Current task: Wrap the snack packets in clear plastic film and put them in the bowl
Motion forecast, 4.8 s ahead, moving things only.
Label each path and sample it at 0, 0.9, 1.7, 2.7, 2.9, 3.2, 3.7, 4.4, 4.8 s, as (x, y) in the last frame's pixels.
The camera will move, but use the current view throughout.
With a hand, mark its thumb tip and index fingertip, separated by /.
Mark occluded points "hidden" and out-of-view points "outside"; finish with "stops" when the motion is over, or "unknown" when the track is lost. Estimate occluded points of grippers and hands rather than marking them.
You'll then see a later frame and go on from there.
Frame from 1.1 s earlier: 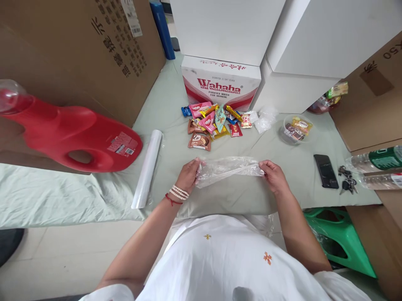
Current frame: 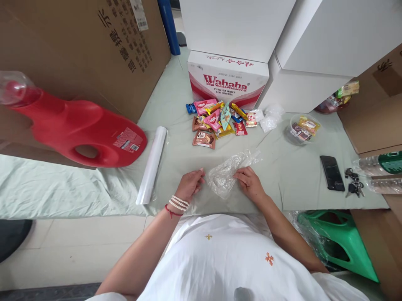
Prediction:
brown snack packet: (204, 140) (204, 140) (204, 140) (204, 140) (204, 140) (204, 140) (202, 139) (230, 169) (232, 172)
clear plastic film sheet: (227, 173) (233, 168) (229, 168) (225, 178) (224, 176) (235, 166) (233, 175) stops
left hand: (207, 170)/(205, 176) (217, 177)/(217, 179) (223, 169)/(217, 164) (198, 176)/(198, 169) (202, 172)/(204, 157) (219, 176)/(220, 160) (215, 181)/(217, 169) (213, 189)/(214, 169) (208, 201)/(214, 189)
right hand: (239, 177)/(231, 178) (222, 181)/(223, 183) (228, 182)/(232, 185) (240, 156)/(239, 160) (236, 157)/(233, 160) (255, 155)/(252, 156) (213, 138)/(213, 136) (233, 169)/(227, 164) (250, 204)/(246, 189)

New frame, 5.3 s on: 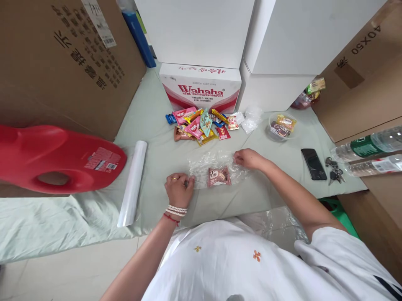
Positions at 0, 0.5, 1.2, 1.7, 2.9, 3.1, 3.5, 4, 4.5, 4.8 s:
roll of plastic film: (133, 183) (133, 183) (133, 183) (133, 183) (133, 183) (135, 180) (140, 175) (139, 171) stops
brown snack packet: (219, 176) (219, 176) (217, 176) (221, 174) (245, 159) (291, 131) (289, 128) (287, 128) (283, 124) (290, 122)
clear plastic film sheet: (217, 169) (216, 168) (225, 174) (229, 174) (245, 160) (291, 131) (289, 128) (287, 128) (283, 124) (290, 122)
left hand: (192, 176)/(191, 181) (198, 170)/(185, 153) (214, 179)/(220, 174) (221, 182)/(224, 175) (126, 195)/(116, 185) (132, 200)/(133, 204) (144, 193)/(129, 192) (151, 198)/(136, 189) (165, 198)/(163, 194) (155, 196)/(143, 190)
right hand: (234, 159)/(235, 161) (220, 157)/(215, 156) (221, 187)/(210, 188) (239, 172)/(238, 171) (251, 158)/(246, 152) (299, 131)/(297, 126) (294, 127)/(297, 125) (288, 131)/(293, 125) (289, 124)/(288, 122) (257, 126)/(257, 124)

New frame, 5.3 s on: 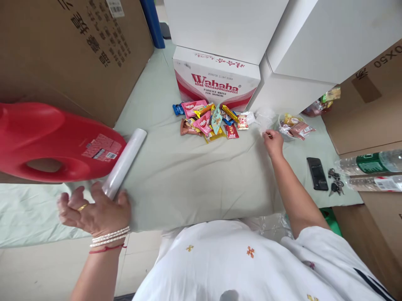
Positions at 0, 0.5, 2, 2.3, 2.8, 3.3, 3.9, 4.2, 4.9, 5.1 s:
clear plastic film sheet: (264, 127) (227, 177) (239, 180) (239, 185) (243, 189) (240, 190) (243, 184) (240, 186) stops
left hand: (123, 192)/(104, 182) (227, 173)/(221, 176) (229, 189)/(227, 189) (228, 193)/(230, 194) (238, 208)/(233, 191) (232, 205)/(228, 191) (237, 203)/(231, 190) (231, 200)/(226, 191) (222, 197)/(220, 190) (227, 198)/(224, 195)
right hand: (264, 134)/(262, 134) (235, 180)/(231, 181) (248, 192)/(246, 194) (251, 193)/(249, 194) (249, 202)/(247, 195) (244, 197)/(243, 198) (235, 198)/(235, 200) (236, 197)/(233, 200) (233, 198)/(231, 200) (232, 199)/(230, 201)

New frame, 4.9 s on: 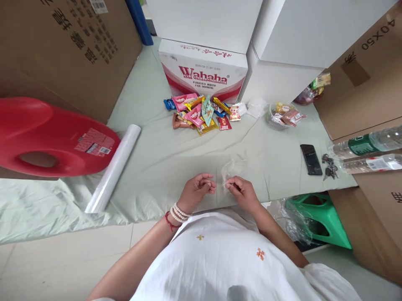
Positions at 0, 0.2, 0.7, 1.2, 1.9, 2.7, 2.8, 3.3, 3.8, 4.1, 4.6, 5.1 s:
brown snack packet: (180, 121) (180, 121) (180, 121) (180, 121) (180, 121) (180, 121) (180, 121) (193, 112) (211, 164) (217, 163) stops
clear plastic film sheet: (231, 171) (231, 171) (231, 176) (222, 177) (222, 171) (217, 167) (217, 171) (217, 171) (217, 171) (217, 171) (218, 164) (207, 154)
left hand: (215, 183)/(214, 178) (220, 185)/(218, 183) (210, 177)/(206, 182) (202, 181)/(202, 177) (191, 160)/(191, 163) (202, 171)/(201, 156) (203, 171)/(201, 157) (202, 171)/(201, 157) (203, 173)/(201, 158) (196, 182)/(199, 165) (189, 178)/(190, 183) (176, 149)/(179, 144)
right hand: (226, 185)/(225, 187) (226, 186)/(224, 188) (244, 184)/(244, 187) (226, 175)/(226, 178) (254, 168)/(253, 173) (225, 137)/(223, 138) (196, 131)/(194, 131) (198, 107)/(193, 108) (209, 158)/(208, 154) (226, 175)/(222, 161) (247, 174)/(244, 178) (221, 142)/(219, 134)

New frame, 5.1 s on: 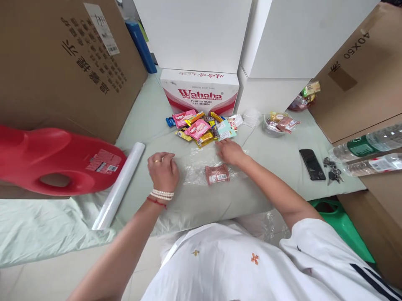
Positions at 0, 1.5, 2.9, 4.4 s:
brown snack packet: (217, 175) (214, 176) (222, 175) (281, 124)
clear plastic film sheet: (207, 166) (218, 175) (228, 174) (281, 124)
left hand: (177, 163)/(179, 158) (188, 190)/(194, 186) (218, 175)/(212, 165) (213, 195)/(216, 182)
right hand: (219, 153)/(217, 146) (224, 179)/(217, 172) (238, 171)/(242, 160) (290, 131)/(285, 124)

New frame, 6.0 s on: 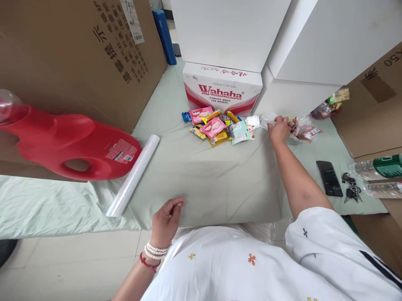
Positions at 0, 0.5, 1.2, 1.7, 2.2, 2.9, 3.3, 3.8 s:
clear plastic film sheet: (266, 122) (266, 123) (263, 124) (236, 175) (234, 181) (231, 178) (229, 186) (238, 186)
small folded white film piece: (253, 121) (253, 121) (254, 123) (265, 144) stops
left hand: (180, 205)/(183, 202) (184, 202)/(187, 199) (189, 201)/(191, 199) (230, 175)/(227, 176) (229, 185)/(231, 185) (221, 191)/(227, 190) (223, 190)/(228, 189) (224, 194)/(229, 194)
right hand: (271, 124)/(274, 122) (270, 125)/(270, 122) (268, 129)/(265, 128) (247, 184)/(240, 182) (239, 183)/(237, 181) (229, 177)/(230, 182) (227, 177)/(228, 182) (224, 181)/(229, 187)

